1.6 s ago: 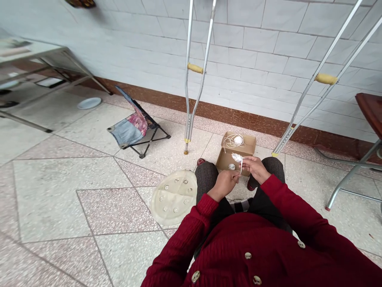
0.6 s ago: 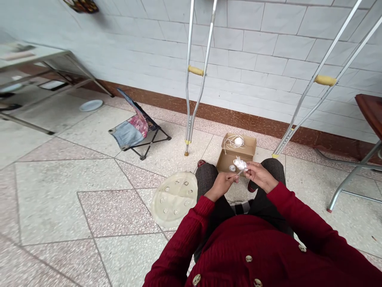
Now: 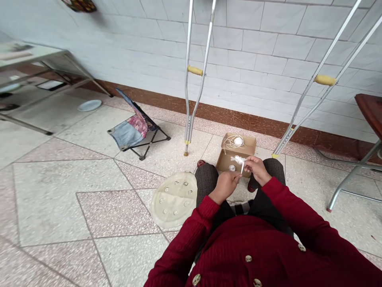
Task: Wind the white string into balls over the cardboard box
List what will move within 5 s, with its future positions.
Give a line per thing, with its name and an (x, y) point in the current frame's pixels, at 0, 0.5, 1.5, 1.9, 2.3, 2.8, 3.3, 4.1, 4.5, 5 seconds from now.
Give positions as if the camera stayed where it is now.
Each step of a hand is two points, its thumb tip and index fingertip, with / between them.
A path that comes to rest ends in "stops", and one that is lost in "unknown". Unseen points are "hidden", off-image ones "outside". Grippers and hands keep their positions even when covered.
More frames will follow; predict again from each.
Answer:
white string ball with frayed end: (239, 160) (237, 181) (237, 161) (238, 184) (239, 165) (241, 161) (240, 185) (240, 172) (238, 181) (243, 169)
left hand: (242, 176)/(241, 183) (236, 168)/(236, 173) (235, 174)/(235, 181) (233, 171)/(231, 176) (234, 174)/(233, 182) (237, 172)/(236, 179) (235, 170)/(234, 175) (239, 178)/(237, 187) (234, 170)/(233, 176) (237, 182)/(236, 189)
right hand: (244, 163)/(246, 163) (242, 180)/(244, 180) (241, 164)/(243, 164) (242, 183)/(243, 182) (244, 169)/(245, 168) (245, 165)/(247, 165) (244, 183)/(245, 181) (243, 173)/(246, 172) (241, 181)/(244, 179) (247, 172)/(250, 172)

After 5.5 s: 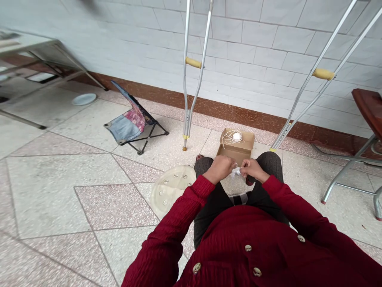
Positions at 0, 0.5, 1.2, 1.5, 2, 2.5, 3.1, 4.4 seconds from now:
white string ball with frayed end: (237, 171) (239, 167) (238, 163) (237, 174) (240, 176) (241, 153) (241, 157) (234, 167)
left hand: (236, 164)/(233, 168) (233, 172)/(234, 178) (233, 170)/(233, 178) (235, 165)/(233, 170) (234, 169)/(234, 173) (239, 167)/(238, 172) (236, 162)/(236, 166) (230, 170)/(231, 174)
right hand: (241, 172)/(243, 170) (242, 169)/(244, 168) (242, 165)/(245, 165) (241, 174)/(243, 172) (244, 175)/(245, 173) (245, 156)/(249, 157) (244, 159)/(247, 159) (238, 171)/(237, 164)

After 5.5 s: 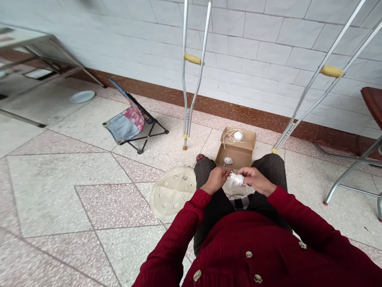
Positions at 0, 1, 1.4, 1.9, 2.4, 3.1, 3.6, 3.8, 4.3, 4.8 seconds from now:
white string ball with frayed end: (237, 180) (241, 167) (242, 171) (242, 159) (241, 182) (241, 166) (240, 173) (237, 184) (243, 154) (235, 179)
left hand: (230, 172)/(232, 175) (239, 163)/(239, 165) (236, 172)/(236, 176) (241, 172)/(240, 175) (237, 164)/(238, 166) (233, 173)/(234, 179) (233, 172)/(234, 176) (237, 166)/(238, 169) (237, 171)/(237, 175) (235, 175)/(233, 180)
right hand: (240, 181)/(238, 176) (244, 169)/(245, 168) (247, 173)/(245, 169) (246, 162)/(247, 160) (245, 181)/(243, 178) (246, 169)/(244, 161) (243, 180)/(240, 170) (241, 190)/(238, 180) (243, 160)/(246, 156) (237, 184)/(235, 177)

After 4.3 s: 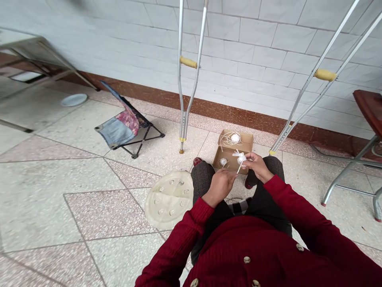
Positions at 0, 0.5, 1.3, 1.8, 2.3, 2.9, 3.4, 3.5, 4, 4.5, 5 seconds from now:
white string ball with frayed end: (241, 158) (233, 184) (235, 172) (240, 155) (242, 182) (238, 188) (241, 157) (240, 160) (239, 175) (239, 166) (239, 168)
left hand: (235, 175)/(235, 179) (233, 179)/(232, 184) (230, 172)/(230, 176) (239, 176)/(237, 181) (235, 170)/(235, 173) (233, 168)/(234, 171) (239, 173)/(239, 178) (233, 173)/(234, 177) (238, 163)/(238, 164) (237, 178)/(239, 176) (237, 183)/(240, 185)
right hand: (241, 163)/(244, 159) (235, 189)/(233, 181) (239, 176)/(239, 171) (243, 158)/(243, 156) (244, 183)/(243, 181) (243, 189)/(237, 180) (243, 158)/(243, 153) (242, 163)/(241, 157) (241, 178)/(240, 173) (241, 168)/(242, 163) (241, 170)/(238, 164)

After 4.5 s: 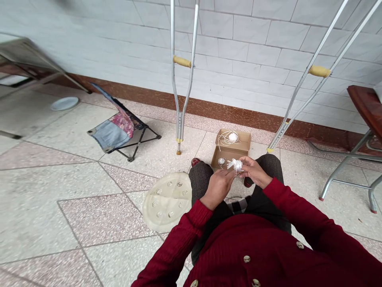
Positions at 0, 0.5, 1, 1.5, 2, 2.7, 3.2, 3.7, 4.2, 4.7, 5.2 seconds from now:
white string ball with frayed end: (237, 165) (237, 167) (236, 172) (238, 178) (240, 169) (240, 176) (244, 165) (241, 187) (237, 163) (241, 167) (241, 195)
left hand: (235, 177)/(237, 175) (235, 182)/(238, 184) (243, 182)/(242, 188) (232, 181)/(234, 186) (237, 173)/(235, 176) (233, 178)/(234, 181) (242, 182)/(241, 187) (236, 173)/(235, 176) (235, 176)/(235, 181) (239, 170)/(237, 173) (233, 170)/(232, 173)
right hand: (238, 167)/(239, 162) (239, 168)/(235, 163) (238, 173)/(234, 166) (242, 178)/(237, 174) (240, 170)/(240, 166) (242, 176)/(240, 172) (245, 163)/(248, 163) (242, 187)/(243, 183) (240, 163)/(241, 160) (242, 167)/(243, 165) (243, 194)/(240, 189)

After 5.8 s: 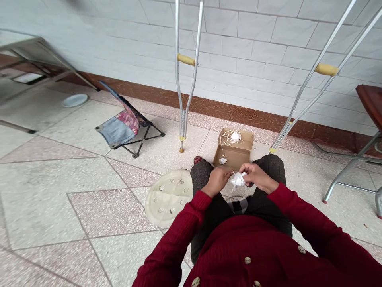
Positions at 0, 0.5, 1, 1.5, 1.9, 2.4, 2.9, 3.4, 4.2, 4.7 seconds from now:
white string ball with frayed end: (238, 179) (241, 158) (237, 181) (237, 180) (239, 163) (239, 182) (238, 161) (234, 188) (235, 179) (241, 160)
left hand: (232, 172)/(232, 176) (240, 176)/(238, 178) (233, 163)/(231, 166) (230, 169)/(231, 173) (240, 175)/(238, 177) (230, 163)/(230, 168) (237, 174)/(235, 177) (231, 167)/(231, 169) (231, 172)/(232, 176) (241, 174)/(238, 177)
right hand: (240, 180)/(241, 175) (242, 158)/(245, 156) (238, 181)/(241, 178) (240, 181)/(241, 177) (241, 163)/(244, 160) (242, 184)/(245, 180) (240, 161)/(243, 158) (236, 190)/(233, 183) (237, 181)/(239, 179) (244, 162)/(246, 162)

